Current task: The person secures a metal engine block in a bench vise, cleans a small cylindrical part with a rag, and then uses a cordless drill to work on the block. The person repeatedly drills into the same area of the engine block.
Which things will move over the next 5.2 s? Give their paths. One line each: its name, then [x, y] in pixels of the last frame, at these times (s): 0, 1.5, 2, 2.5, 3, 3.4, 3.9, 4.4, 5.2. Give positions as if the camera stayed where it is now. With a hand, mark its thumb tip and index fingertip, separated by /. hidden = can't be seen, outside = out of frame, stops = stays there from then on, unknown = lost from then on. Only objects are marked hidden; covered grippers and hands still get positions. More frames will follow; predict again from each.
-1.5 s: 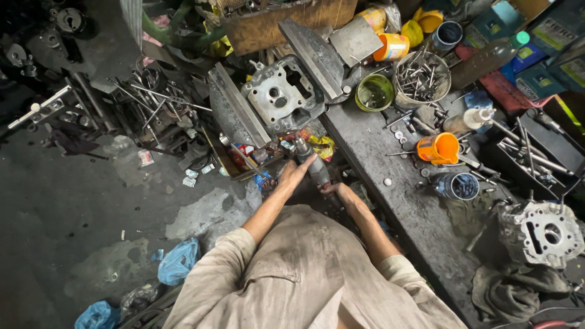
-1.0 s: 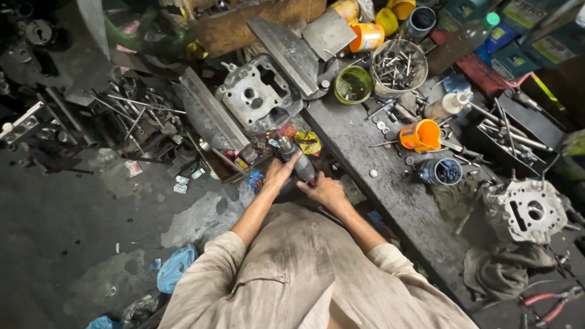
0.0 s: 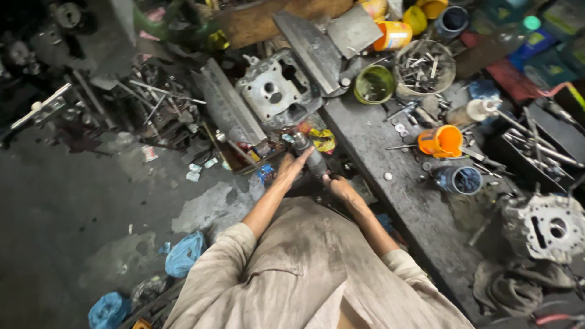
right hand: [320, 172]/[323, 174] [323, 174]/[328, 176] [324, 173]/[330, 174] [323, 173]/[326, 175] [323, 175]/[329, 178] [322, 174]/[325, 176] [324, 174]/[328, 175] [322, 175]/[327, 177] [315, 182]/[322, 186]

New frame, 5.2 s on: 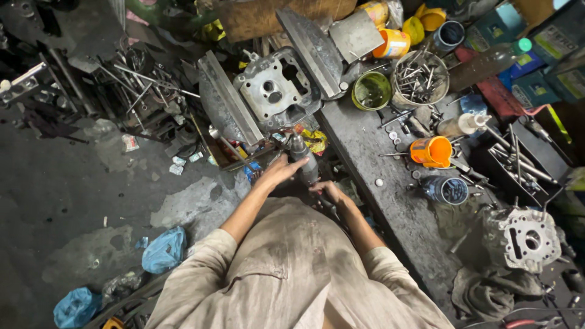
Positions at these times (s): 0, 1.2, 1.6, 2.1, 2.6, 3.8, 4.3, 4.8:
right hand: [305, 184]/[312, 189] [310, 184]/[312, 189] [313, 185]/[318, 187] [311, 186]/[312, 191] [310, 189]/[313, 190] [318, 183]/[321, 187] [310, 181]/[312, 183] [307, 176]/[311, 175]

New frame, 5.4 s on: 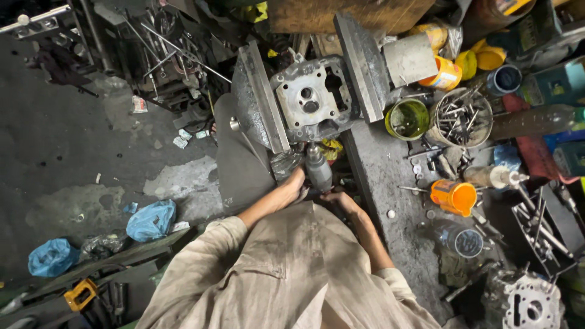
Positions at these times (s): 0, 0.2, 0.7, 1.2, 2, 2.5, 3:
left hand: [305, 162]/[316, 167] [304, 165]/[316, 164] [310, 157]/[322, 158] [313, 150]/[327, 157] [307, 149]/[320, 154] [307, 148]/[319, 150] [312, 145]/[322, 144]
right hand: [318, 195]/[320, 195] [327, 185]/[321, 189] [329, 187]/[335, 178] [331, 185]/[329, 183] [330, 183]/[341, 170] [329, 182]/[341, 170] [327, 183]/[337, 171]

